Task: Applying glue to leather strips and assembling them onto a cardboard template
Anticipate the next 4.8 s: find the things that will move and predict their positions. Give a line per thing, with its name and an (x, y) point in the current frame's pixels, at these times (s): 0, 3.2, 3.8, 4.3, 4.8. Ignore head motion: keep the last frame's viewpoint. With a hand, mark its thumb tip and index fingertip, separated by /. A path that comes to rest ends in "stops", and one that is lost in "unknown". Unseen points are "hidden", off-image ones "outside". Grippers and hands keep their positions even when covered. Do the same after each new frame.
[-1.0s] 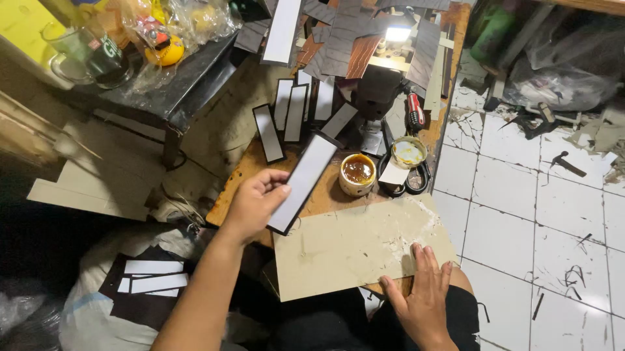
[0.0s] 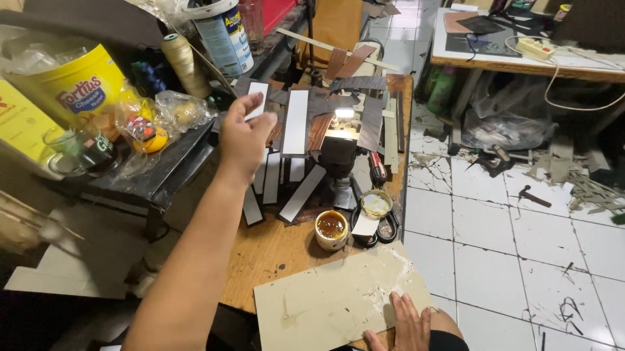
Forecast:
dark leather strip with white backing: hidden outside (321, 339) (330, 295) (325, 291)
left hand: (271, 114)/(263, 99) outside outside/(311, 340) (300, 299)/(299, 284) (296, 301)/(293, 285)
right hand: (366, 334)/(395, 295) (351, 327)/(373, 287) (366, 340)/(380, 305) (370, 282)/(382, 250) (368, 284)/(378, 251)

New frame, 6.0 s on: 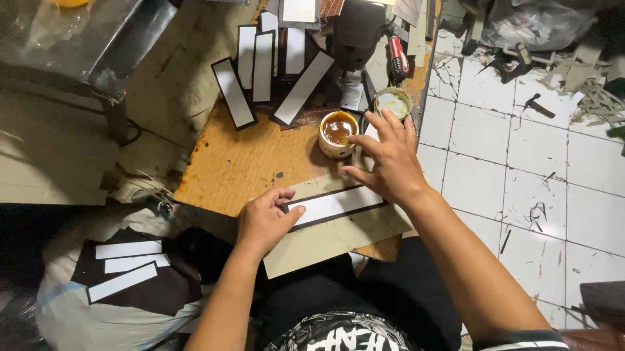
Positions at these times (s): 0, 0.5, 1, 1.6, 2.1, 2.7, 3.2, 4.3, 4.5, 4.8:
right hand: (344, 171)/(352, 141) (383, 219)/(387, 174) (367, 225)/(377, 183) (374, 245)/(384, 197) (366, 254)/(376, 194) (361, 252)/(385, 197) (344, 210)/(371, 150) (348, 184)/(360, 171) (381, 214)/(399, 177) (358, 234)/(373, 201)

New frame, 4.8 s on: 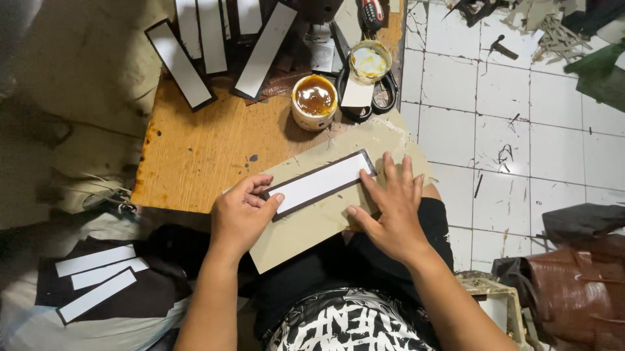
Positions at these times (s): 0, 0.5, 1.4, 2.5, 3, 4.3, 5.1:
right hand: (347, 211)/(359, 173) (345, 211)/(368, 171) (332, 217)/(362, 171) (342, 216)/(362, 186) (306, 143)/(320, 94) (274, 257)/(291, 206) (293, 204)/(304, 165)

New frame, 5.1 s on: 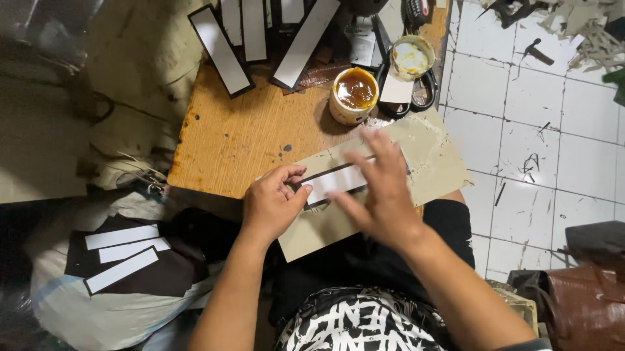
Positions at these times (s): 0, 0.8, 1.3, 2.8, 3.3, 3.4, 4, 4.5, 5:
left hand: (304, 189)/(301, 170) (304, 186)/(302, 170) (304, 187)/(303, 169) (303, 184)/(303, 169) (297, 182)/(301, 169) (297, 182)/(301, 170) (296, 181)/(298, 169) (280, 175)/(287, 163) (282, 175)/(287, 163)
right hand: (328, 196)/(343, 157) (366, 162)/(373, 147) (340, 227)/(355, 185) (304, 256)/(317, 206) (329, 207)/(343, 157) (341, 153)/(370, 93) (357, 145)/(369, 106) (306, 230)/(300, 182) (309, 245)/(301, 201)

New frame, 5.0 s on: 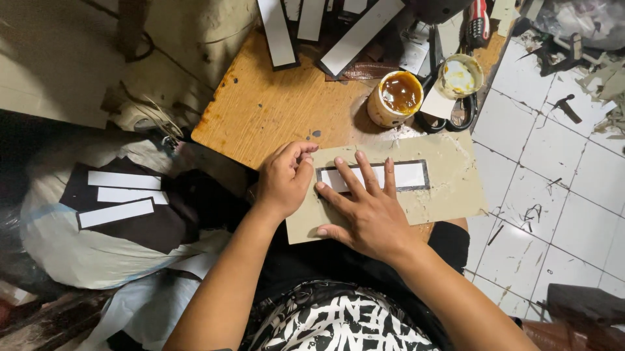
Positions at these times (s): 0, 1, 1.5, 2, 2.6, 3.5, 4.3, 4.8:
left hand: (307, 158)/(315, 148) (307, 158)/(316, 150) (309, 158)/(317, 149) (309, 158)/(317, 148) (311, 159)/(319, 149) (335, 175)/(334, 165) (336, 175)/(332, 171) (349, 176)/(339, 160)
right hand: (317, 233)/(319, 188) (390, 145)/(407, 112) (315, 248)/(320, 188) (319, 268)/(320, 199) (315, 262)/(325, 194) (403, 181)/(453, 126) (404, 152)/(423, 133) (395, 202)/(421, 170)

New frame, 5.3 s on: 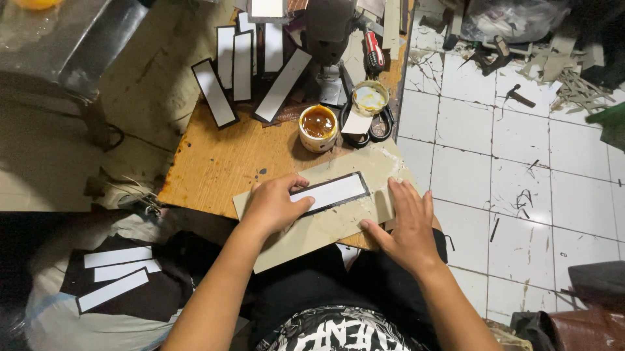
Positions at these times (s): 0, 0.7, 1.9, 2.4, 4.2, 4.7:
dark leather strip with white backing: (320, 196) (311, 189) (256, 102) stops
left hand: (309, 201)/(306, 185) (294, 200)/(302, 192) (230, 106)/(214, 91) (172, 237)/(184, 247) unknown
right hand: (362, 225)/(389, 181) (361, 229)/(397, 184) (334, 222)/(356, 192) (338, 224)/(360, 191) (335, 227)/(339, 200) (336, 227)/(342, 196)

